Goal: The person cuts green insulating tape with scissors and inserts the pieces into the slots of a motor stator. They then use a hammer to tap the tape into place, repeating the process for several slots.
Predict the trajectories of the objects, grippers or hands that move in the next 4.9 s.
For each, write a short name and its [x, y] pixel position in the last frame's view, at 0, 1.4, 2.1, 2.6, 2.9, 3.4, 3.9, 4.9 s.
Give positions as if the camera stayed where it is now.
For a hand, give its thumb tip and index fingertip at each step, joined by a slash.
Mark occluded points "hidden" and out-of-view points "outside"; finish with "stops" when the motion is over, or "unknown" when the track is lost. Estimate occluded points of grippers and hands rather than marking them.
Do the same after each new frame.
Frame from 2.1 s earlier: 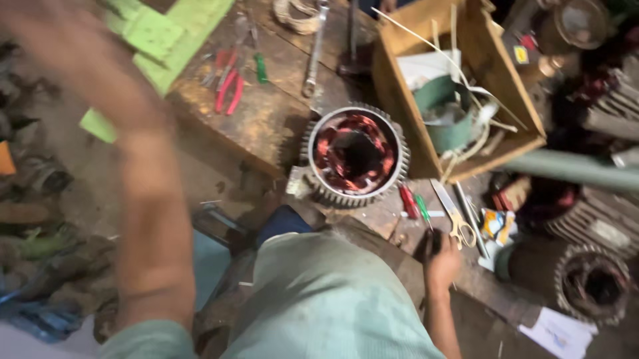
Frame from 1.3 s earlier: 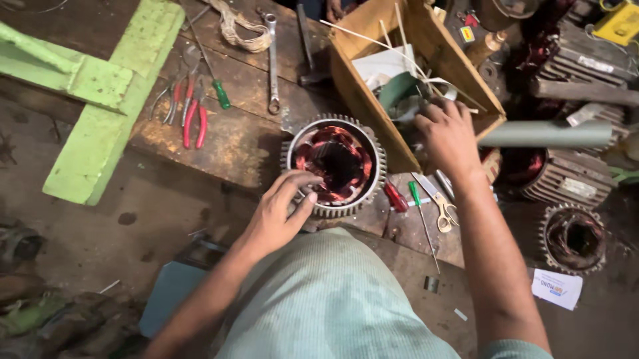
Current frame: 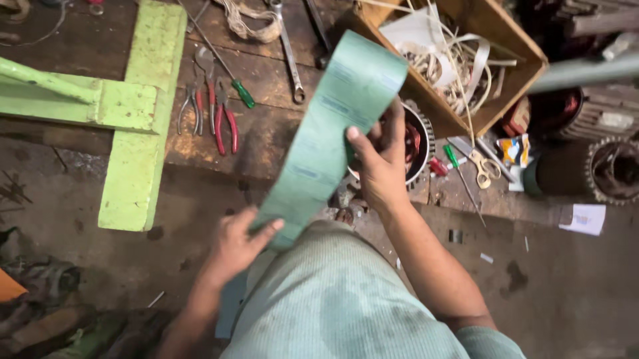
green insulating paper strip: [324, 135] [390, 205] [369, 183] [345, 233] [343, 205] [354, 124] [357, 104] [303, 122]
brass-handled scissors: [475, 163] [475, 163] [475, 163] [484, 155] [481, 163] [477, 178] [380, 169] [347, 190]
left hand: [278, 225]/[267, 215] [294, 227]/[244, 202] [388, 224]/[364, 217] [379, 279]/[370, 261] [343, 218]/[337, 207] [361, 154]/[342, 129] [355, 140]/[331, 109] [282, 134]/[262, 87]
right hand: [350, 134]/[391, 89] [454, 176]/[454, 169] [467, 182]/[445, 147] [516, 170]/[515, 157] [501, 180]/[509, 173] [492, 228]/[481, 216] [410, 232]/[404, 220] [340, 249]/[352, 247]

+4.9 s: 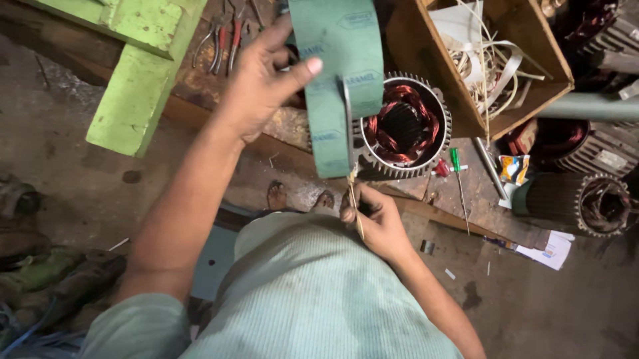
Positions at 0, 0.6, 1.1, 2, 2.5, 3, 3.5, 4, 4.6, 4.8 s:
green insulating paper strip: [337, 70] [331, 71] [321, 69] [340, 91] [321, 61] [295, 85] [289, 86] [226, 69] [243, 87] [316, 72]
brass-handled scissors: [351, 165] [349, 152] [339, 157] [354, 141] [343, 119] [341, 133] [330, 131] [356, 129] [452, 172] [453, 167]
left hand: [322, 65]/[312, 12] [325, 121]/[308, 54] [304, 79]/[294, 24] [334, 133]/[316, 46] [322, 64]/[317, 46] [292, 86]/[302, 66] [284, 90]/[292, 67] [223, 76]/[217, 49] [246, 105]/[245, 94] [334, 123]/[329, 108]
right hand: [342, 210]/[351, 213] [339, 195]/[341, 198] [329, 207]/[339, 208] [337, 186]/[333, 180] [333, 168]/[334, 171] [346, 182]/[339, 174] [327, 180]/[330, 169] [349, 177]/[350, 172] [447, 187]/[463, 191] [447, 183]/[456, 177]

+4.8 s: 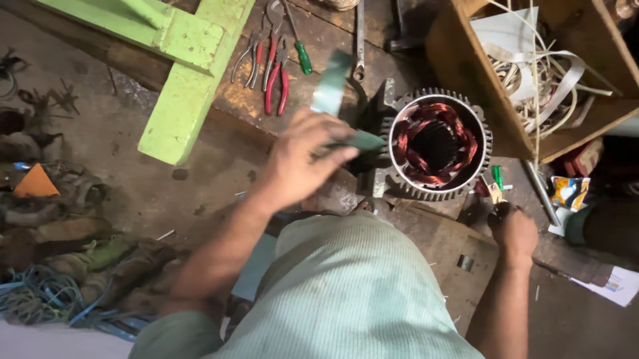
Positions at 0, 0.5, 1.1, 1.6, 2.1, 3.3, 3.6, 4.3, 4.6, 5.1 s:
green insulating paper strip: [337, 105] [540, 148] [470, 130] [466, 127] [463, 130] [406, 133] [406, 131] [414, 136] [453, 141] [473, 150]
left hand: [353, 155]/[349, 140] [494, 180]/[491, 172] [435, 156]/[436, 147] [422, 144]/[437, 132] [423, 154]/[442, 146] [369, 162]/[378, 164] [362, 165]/[369, 166] [393, 163]/[399, 158] [426, 171]/[432, 163] [435, 171]/[436, 165]
right hand: [486, 209]/[496, 203] [538, 187]/[550, 189] [468, 182]/[473, 170] [448, 180]/[451, 161] [451, 168]/[457, 160] [422, 185]/[422, 166] [428, 190]/[427, 171] outside outside [478, 186]/[481, 174]

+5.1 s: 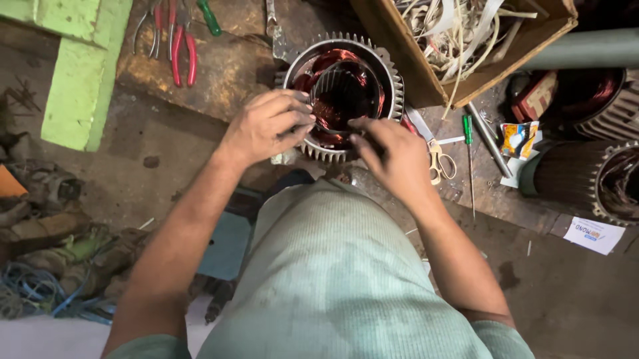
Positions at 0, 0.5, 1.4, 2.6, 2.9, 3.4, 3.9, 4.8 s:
green insulating paper strip: [344, 98] [329, 86] [319, 77] [336, 156] [375, 160] [321, 116] [302, 125] [258, 97]
left hand: [308, 129]/[305, 121] [289, 123]/[291, 110] [301, 123]/[306, 109] [323, 173]/[328, 146] [315, 171]/[310, 156] [279, 152]/[282, 135] [246, 136]/[243, 125] [209, 98]/[205, 81]
right hand: [356, 141]/[358, 126] [331, 132]/[334, 123] [324, 129]/[324, 114] [370, 146]/[372, 145] [349, 171]/[359, 134] [318, 153]/[328, 135] [283, 140]/[304, 126] [221, 104]/[253, 91]

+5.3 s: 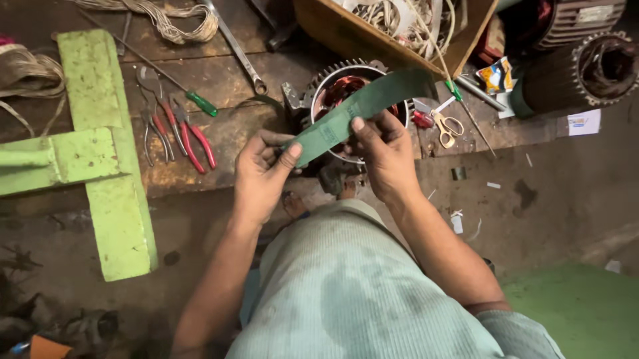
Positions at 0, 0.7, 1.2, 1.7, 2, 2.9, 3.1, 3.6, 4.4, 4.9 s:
green insulating paper strip: [349, 115] [353, 141] [339, 160] [318, 164] [323, 159] [298, 148] [310, 146] [369, 146] [415, 98] [474, 100]
brass-handled scissors: [438, 120] [438, 120] [438, 120] [438, 120] [438, 120] [438, 120] [438, 120] [451, 122] [438, 183] [454, 160]
left hand: [295, 147]/[291, 142] [305, 162]/[296, 153] [284, 166]/[267, 157] [268, 173]/[253, 166] [269, 172]/[261, 160] [304, 149]/[297, 145] [308, 144]/[306, 135] [368, 141]/[366, 136] [408, 104]/[403, 106] [467, 89]/[458, 95]
right hand: [357, 122]/[353, 114] [366, 141]/[367, 136] [358, 165]/[356, 157] [343, 166]/[343, 158] [351, 162]/[343, 157] [445, 142]/[455, 121] [464, 144]/[473, 126] [491, 136]/[494, 117] [465, 212]/[467, 207] [487, 192]/[452, 192]

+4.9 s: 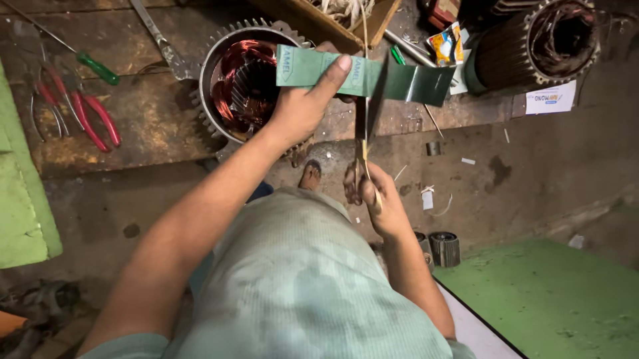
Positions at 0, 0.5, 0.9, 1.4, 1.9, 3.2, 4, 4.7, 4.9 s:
green insulating paper strip: [359, 77] [392, 76] [402, 67] [403, 56] [392, 59] [243, 120] [228, 93] [232, 102] [235, 102]
brass-handled scissors: [365, 145] [378, 132] [395, 130] [405, 113] [386, 134] [291, 92] [260, 110] [263, 116] [265, 114]
curled green paper offcut: hidden hidden hidden [398, 66] [398, 18] stops
left hand: [344, 63]/[345, 70] [378, 66]/[375, 69] [409, 60]/[401, 76] [431, 58]/[425, 57] [419, 56]/[401, 58] [239, 119]/[248, 116] [224, 103]/[234, 113] [230, 108]/[235, 119] [229, 106]/[241, 117]
right hand: [370, 189]/[349, 184] [379, 171]/[367, 177] [400, 160]/[390, 159] [427, 133]/[404, 138] [396, 152]/[391, 166] [279, 151]/[287, 136] [233, 160]/[244, 149] [236, 165]/[248, 154] [240, 165]/[250, 156]

